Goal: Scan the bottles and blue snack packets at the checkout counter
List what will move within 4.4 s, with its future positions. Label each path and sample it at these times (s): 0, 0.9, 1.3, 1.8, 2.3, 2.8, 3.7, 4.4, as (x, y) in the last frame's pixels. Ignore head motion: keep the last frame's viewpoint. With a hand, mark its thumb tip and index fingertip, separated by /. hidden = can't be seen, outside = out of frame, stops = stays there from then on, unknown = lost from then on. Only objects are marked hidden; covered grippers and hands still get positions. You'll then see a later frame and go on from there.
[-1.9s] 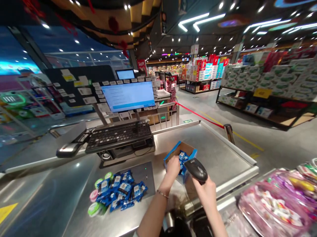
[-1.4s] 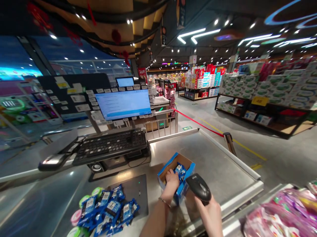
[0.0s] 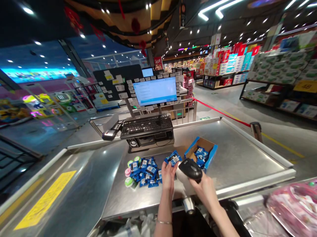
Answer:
black handheld barcode scanner: (191, 170) (189, 168) (197, 163) (221, 160) (220, 159) (219, 161) (186, 173) (194, 166)
blue snack packet: (173, 159) (160, 158) (161, 158) (162, 158) (162, 158) (162, 158) hidden hidden
blue snack packet: hidden hidden hidden hidden (199, 149) (199, 147) (167, 160) (160, 160)
left hand: (171, 162)/(169, 161) (161, 157)/(160, 155) (165, 149)/(168, 145) (203, 156)/(205, 152) (201, 159)/(201, 153) (202, 148)/(199, 145) (160, 158)/(165, 158) (158, 162)/(160, 157)
right hand: (192, 176)/(192, 170) (190, 174)/(191, 171) (197, 168)/(199, 166) (218, 165)/(220, 164) (219, 163)/(218, 164) (216, 166)/(217, 165) (189, 180)/(189, 175) (194, 172)/(194, 169)

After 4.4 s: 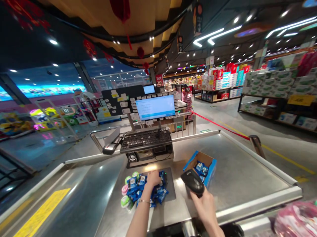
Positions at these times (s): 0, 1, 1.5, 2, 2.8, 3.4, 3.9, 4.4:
black handheld barcode scanner: (193, 182) (221, 178) (225, 179) (223, 176) (196, 183) stops
blue snack packet: hidden hidden hidden (202, 164) (181, 165) (175, 166) (170, 168) (150, 177)
right hand: (193, 187)/(193, 185) (220, 183)/(220, 183) (223, 182)/(224, 184) (221, 181)/(222, 181) (195, 191)/(198, 184) (195, 195)/(195, 187) (195, 192)/(195, 187) (194, 192)/(196, 187)

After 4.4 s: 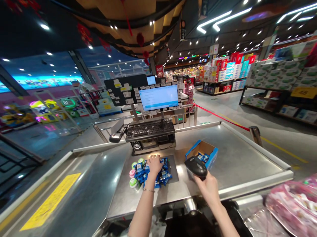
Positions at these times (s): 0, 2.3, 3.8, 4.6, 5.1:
black handheld barcode scanner: (196, 167) (192, 172) (189, 167) (212, 159) (217, 159)
blue snack packet: hidden (172, 166) (160, 156) hidden hidden
left hand: (162, 163)/(161, 157) (174, 170)/(169, 163) (162, 159)/(159, 152) (197, 153)/(201, 151) (210, 156)/(211, 155)
right hand: (196, 173)/(197, 170) (192, 177)/(193, 174) (190, 172)/(191, 170) (209, 162)/(210, 162) unknown

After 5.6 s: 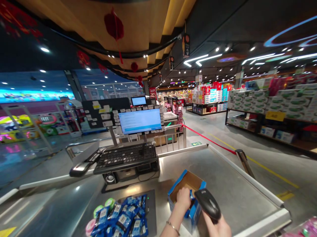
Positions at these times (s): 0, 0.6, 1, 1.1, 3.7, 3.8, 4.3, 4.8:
black handheld barcode scanner: (208, 204) (180, 214) (166, 221) (164, 221) (217, 205) (217, 203) (210, 202) (186, 208)
blue snack packet: (191, 194) (160, 194) (145, 202) (145, 203) hidden hidden hidden hidden
blue snack packet: hidden hidden hidden hidden hidden hidden (191, 185) (165, 196)
left hand: (190, 200)/(192, 194) (155, 198)/(157, 198) (139, 203)/(144, 204) (138, 204)/(143, 205) (208, 196)/(209, 196) unknown
right hand: (205, 208)/(207, 208) (178, 225)/(181, 218) (164, 233)/(169, 223) (162, 233)/(168, 223) (211, 206)/(214, 206) (212, 207)/(215, 207) (206, 208)/(208, 205) (183, 218)/(186, 210)

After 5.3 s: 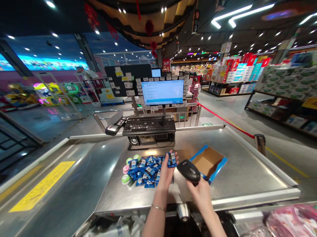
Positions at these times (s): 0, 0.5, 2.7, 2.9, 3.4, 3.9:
black handheld barcode scanner: (189, 172) (189, 171) (226, 170) (229, 171) (196, 174) (184, 177)
blue snack packet: hidden hidden hidden (204, 157) (174, 162) (169, 162)
right hand: (189, 178)/(189, 171) (190, 178)/(190, 171) (223, 174)/(224, 174) (225, 175)/(226, 175) (196, 182)/(195, 178) (187, 185)/(186, 177)

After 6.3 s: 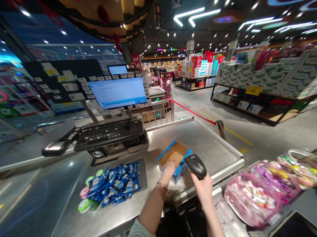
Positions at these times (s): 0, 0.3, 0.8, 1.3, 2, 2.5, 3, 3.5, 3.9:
black handheld barcode scanner: (196, 165) (194, 167) (165, 180) (156, 185) (153, 186) (153, 186) (156, 182) (156, 181) (177, 175)
blue snack packet: hidden (167, 159) (146, 168) (134, 173) (136, 175) (137, 175) (139, 187) hidden hidden
left hand: (176, 167)/(176, 166) (172, 163)/(167, 152) (144, 173)/(143, 164) (133, 177)/(130, 168) (136, 184)/(132, 174) (137, 183)/(134, 172) (138, 194)/(142, 183) (143, 186)/(147, 183) (159, 181)/(162, 180)
right hand: (192, 171)/(194, 168) (190, 174)/(193, 170) (164, 190)/(166, 183) (157, 195)/(157, 189) (154, 197)/(155, 187) (153, 196)/(155, 188) (155, 190)/(157, 184) (155, 188)/(157, 184) (175, 182)/(177, 177)

